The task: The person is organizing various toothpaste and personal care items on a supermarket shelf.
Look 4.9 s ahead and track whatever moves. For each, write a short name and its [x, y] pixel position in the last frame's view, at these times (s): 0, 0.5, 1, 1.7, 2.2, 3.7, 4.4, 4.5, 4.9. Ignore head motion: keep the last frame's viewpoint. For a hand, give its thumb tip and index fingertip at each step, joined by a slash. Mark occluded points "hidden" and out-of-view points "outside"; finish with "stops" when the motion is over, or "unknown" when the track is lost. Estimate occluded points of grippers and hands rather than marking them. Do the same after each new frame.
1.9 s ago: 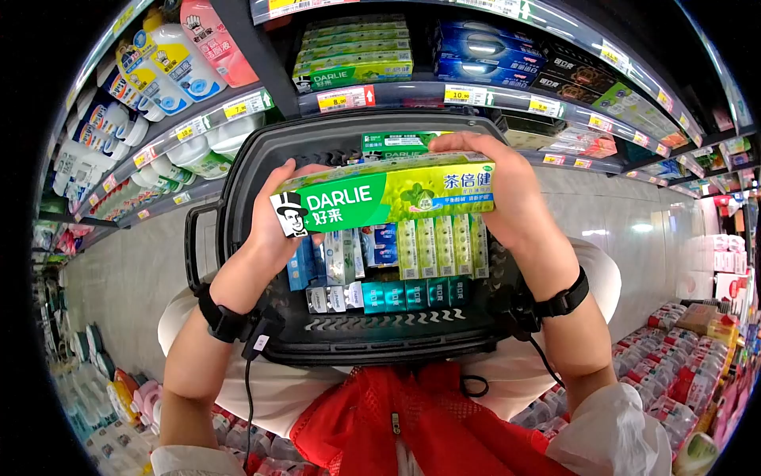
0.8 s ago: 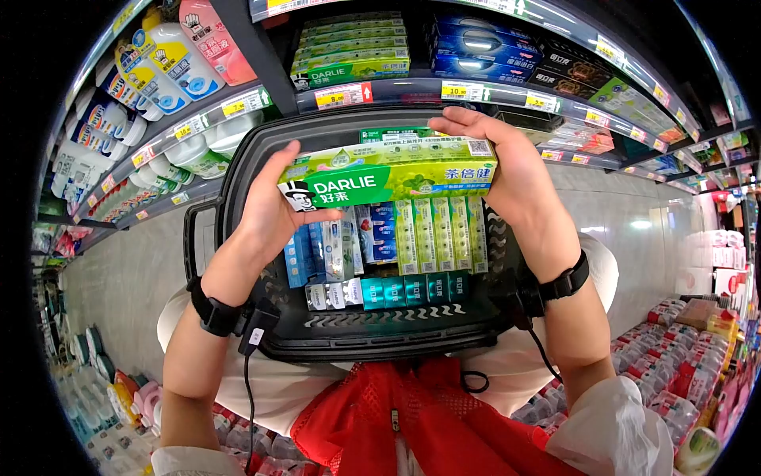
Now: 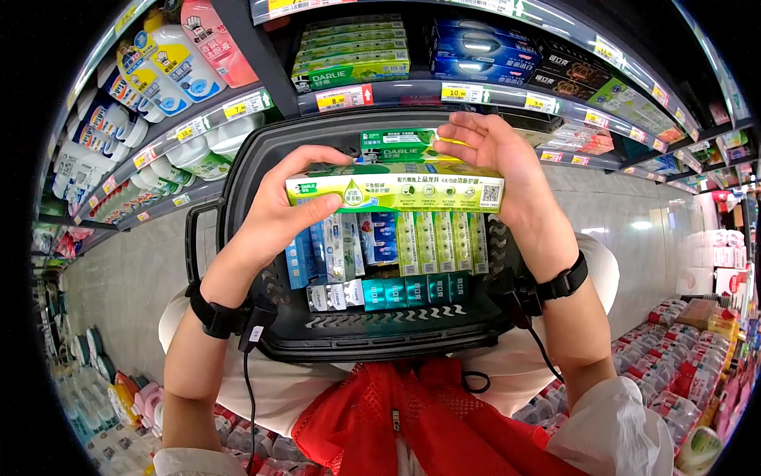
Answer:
green Darlie toothpaste box: [394, 190] [374, 160] [388, 165] [403, 178] [389, 170] [346, 73] stops
left hand: [343, 197]/[345, 161] [313, 160]/[305, 109] [297, 143]/[313, 134] [373, 225]/[376, 205] [346, 190]/[377, 201] [176, 115]/[204, 95] [179, 115]/[206, 96] [180, 115]/[207, 97] [185, 114]/[212, 97]
right hand: [480, 115]/[450, 116] [460, 120]/[433, 125] [460, 141]/[441, 128] [469, 98]/[447, 90] [462, 110]/[451, 69] [361, 72]/[347, 54] unknown

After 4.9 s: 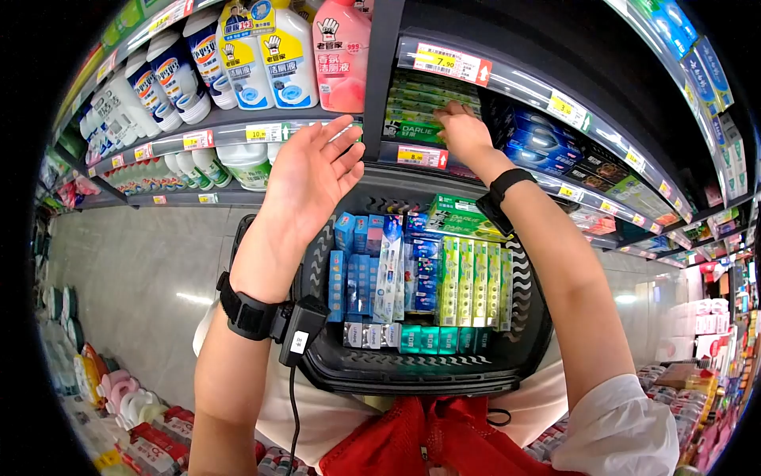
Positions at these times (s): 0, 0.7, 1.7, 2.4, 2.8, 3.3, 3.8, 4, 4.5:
green Darlie toothpaste box: [449, 281] [449, 281] [449, 281] [462, 280] [454, 245] [487, 228] [502, 265] [497, 264] [485, 258]
left hand: [320, 122]/[350, 118] [327, 121]/[356, 119] [444, 277]/[433, 262] [479, 265]/[460, 265] [450, 230]/[451, 230] [441, 215]/[433, 201] [437, 216]/[447, 222] [433, 215]/[443, 225] [421, 219]/[423, 239]
right hand: [445, 131]/[439, 113] [410, 105]/[426, 86] [538, 221]/[545, 196] [587, 217]/[583, 197] [488, 263]/[480, 254] [543, 201]/[517, 213] [556, 239]/[530, 237] [548, 236]/[522, 235] [540, 230]/[513, 231]

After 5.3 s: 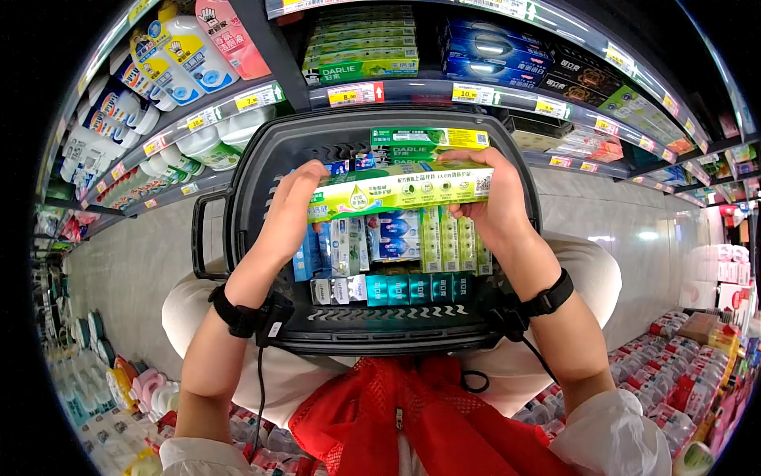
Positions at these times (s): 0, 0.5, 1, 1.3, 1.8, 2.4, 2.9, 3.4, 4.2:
green Darlie toothpaste box: [398, 192] [399, 191] [399, 191] [391, 150] [378, 140] [335, 183] [392, 174] [393, 179] [371, 144]
left hand: [315, 164]/[329, 181] [315, 164]/[331, 181] [314, 166]/[330, 176] [319, 150]/[322, 136] [308, 142]/[293, 101] [315, 142]/[326, 133] [336, 175]/[337, 136] [335, 177]/[339, 141] [306, 144]/[321, 136]
right hand: [476, 147]/[442, 154] [476, 147]/[442, 154] [476, 147]/[442, 155] [481, 130]/[456, 121] [438, 157]/[451, 109] [366, 254]/[374, 162] [484, 114]/[479, 105] [492, 112]/[471, 111] [497, 105]/[449, 99]

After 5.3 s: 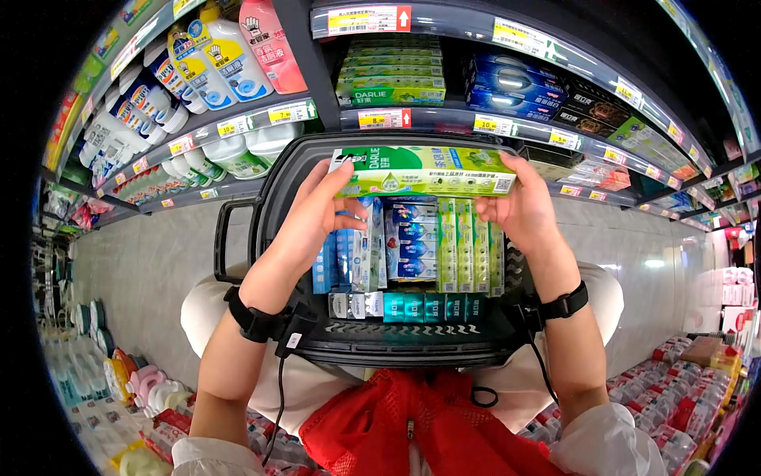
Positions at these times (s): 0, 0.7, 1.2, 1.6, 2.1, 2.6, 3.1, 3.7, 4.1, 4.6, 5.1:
green Darlie toothpaste box: [422, 170] [413, 168] [376, 214] [383, 199] [416, 158] [400, 194] [356, 98] [357, 94] [359, 90] stops
left hand: [346, 156]/[365, 168] [346, 157]/[350, 150] [329, 144]/[342, 153] [323, 138]/[350, 144] [349, 165]/[378, 160] [379, 208]/[382, 163] [244, 105]/[264, 89] [225, 105]/[250, 89] [231, 106]/[254, 91] [233, 106]/[256, 89] [238, 107]/[261, 90]
right hand: [505, 148]/[479, 163] [461, 180]/[475, 155] [399, 259]/[402, 238] [405, 253]/[412, 221] [476, 181]/[460, 157] [430, 213]/[434, 175] [399, 104]/[394, 84] [393, 93]/[391, 76] [393, 90]/[390, 74] [396, 91]/[392, 74] [386, 89]/[394, 59]

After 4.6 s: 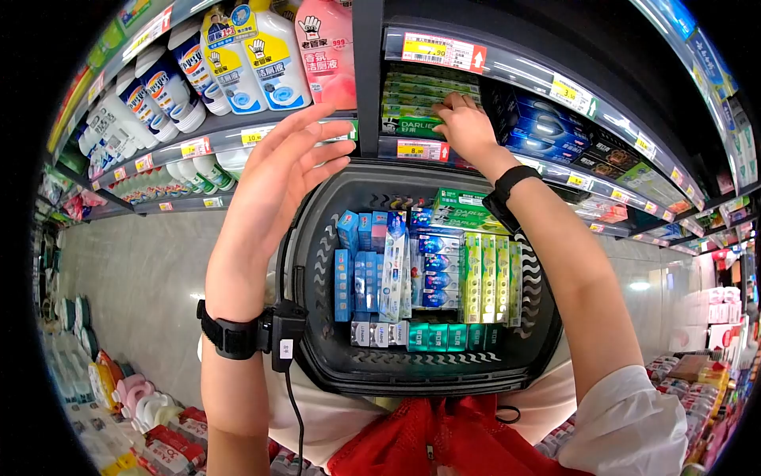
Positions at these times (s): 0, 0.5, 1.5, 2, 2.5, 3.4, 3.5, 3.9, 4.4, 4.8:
left hand: [316, 122]/[333, 105] [321, 123]/[339, 107] [327, 124]/[344, 115] stops
right hand: [440, 125]/[438, 107] [432, 121]/[442, 91] [383, 109]/[382, 89] [385, 110]/[385, 89] [380, 90]/[384, 74] [380, 89]/[386, 76] [379, 87]/[385, 73] [386, 61]/[395, 44] stops

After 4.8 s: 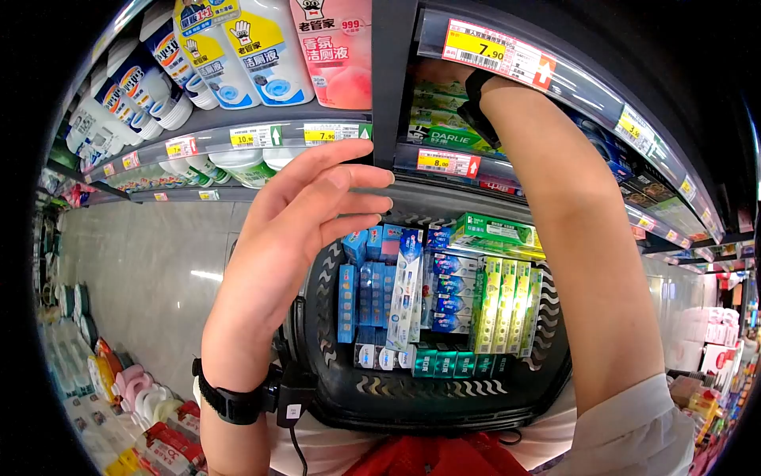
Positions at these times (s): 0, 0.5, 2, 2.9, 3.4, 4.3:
green Darlie toothpaste box: [489, 303] [489, 303] [489, 303] [489, 303] [489, 307] [506, 263]

